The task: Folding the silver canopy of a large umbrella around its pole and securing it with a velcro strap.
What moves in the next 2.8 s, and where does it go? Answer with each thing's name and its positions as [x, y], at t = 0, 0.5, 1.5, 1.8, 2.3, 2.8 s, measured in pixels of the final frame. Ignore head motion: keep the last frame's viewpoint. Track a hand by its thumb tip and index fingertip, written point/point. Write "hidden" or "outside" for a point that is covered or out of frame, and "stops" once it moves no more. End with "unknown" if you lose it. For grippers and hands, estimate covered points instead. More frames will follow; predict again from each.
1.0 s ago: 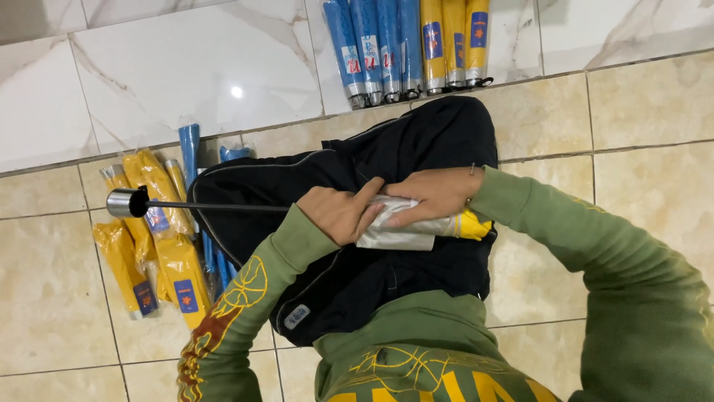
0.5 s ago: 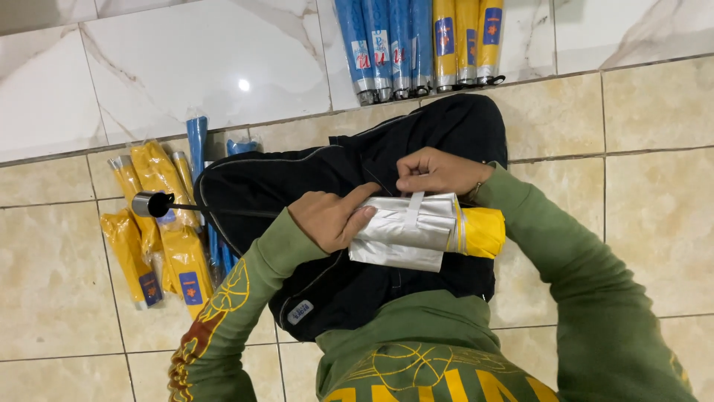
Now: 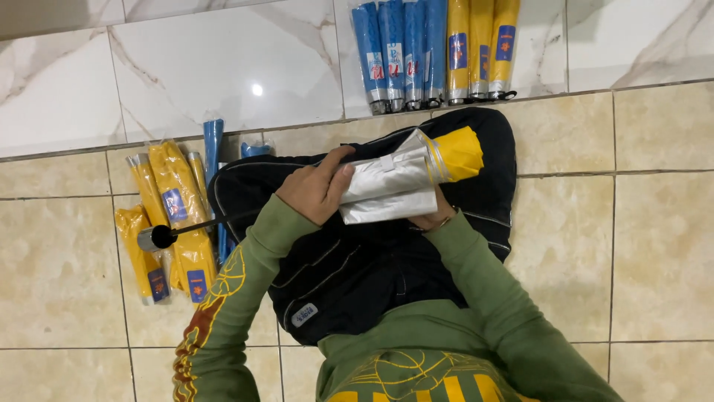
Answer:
silver and yellow folding umbrella: [374, 186] [371, 164] [398, 177] [408, 176] [419, 180] [419, 182]
left hand: [348, 168]/[353, 152] [347, 150]/[343, 139] [381, 170]/[376, 151] [390, 168]/[381, 152] [403, 181]/[396, 157] [406, 184]/[399, 162]
right hand: [380, 185]/[377, 183] [392, 201]/[393, 194] [430, 204]/[421, 200] [446, 215]/[433, 207] [448, 185]/[444, 183] [439, 176]/[437, 177]

